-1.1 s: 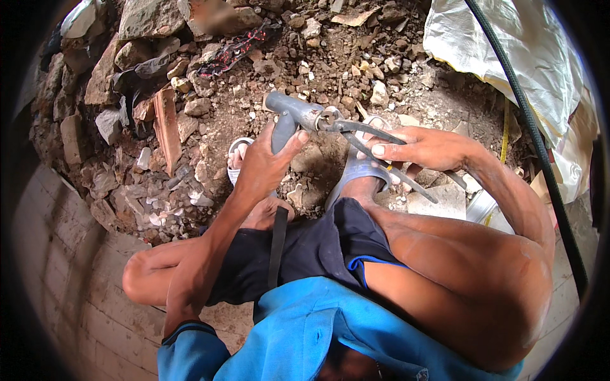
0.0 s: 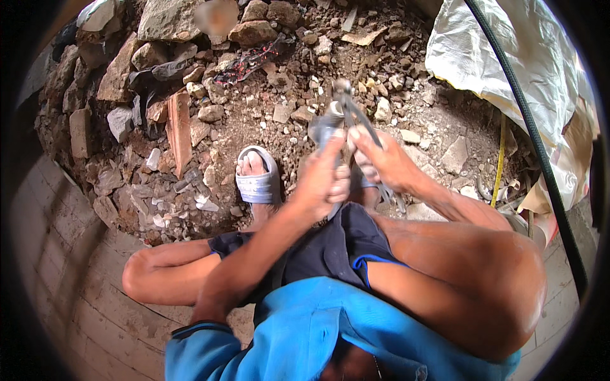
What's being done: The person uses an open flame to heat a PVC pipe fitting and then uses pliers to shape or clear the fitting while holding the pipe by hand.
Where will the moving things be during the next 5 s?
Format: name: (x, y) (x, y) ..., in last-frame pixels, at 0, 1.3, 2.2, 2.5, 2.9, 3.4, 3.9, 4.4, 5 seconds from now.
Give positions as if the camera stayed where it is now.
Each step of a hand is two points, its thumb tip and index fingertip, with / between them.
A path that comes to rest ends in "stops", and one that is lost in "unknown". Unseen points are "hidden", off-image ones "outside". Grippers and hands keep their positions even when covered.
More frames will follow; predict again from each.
gray PVC tee pipe fitting: (325, 129) (289, 105) (273, 113) (273, 118) (299, 116) (307, 99) (309, 100) (315, 105) (298, 102)
long-handled metal pliers: (360, 124) (380, 136) (350, 143) (334, 152) (375, 121) (379, 110) (376, 113) (376, 122) (359, 121)
left hand: (337, 129)/(337, 149) (306, 119)/(290, 101) (279, 137)/(273, 115) (296, 148)/(284, 126) (292, 122)/(312, 121) (318, 119)/(319, 122) (324, 120)/(321, 123) (333, 128)/(316, 128) (317, 116)/(316, 122)
right hand: (357, 133)/(355, 149) (398, 140)/(367, 152) (352, 163)/(364, 190) (335, 172)/(345, 191) (375, 138)/(378, 139) (386, 128)/(380, 107) (390, 137)/(383, 101) (391, 144)/(386, 120) (357, 135)/(358, 151)

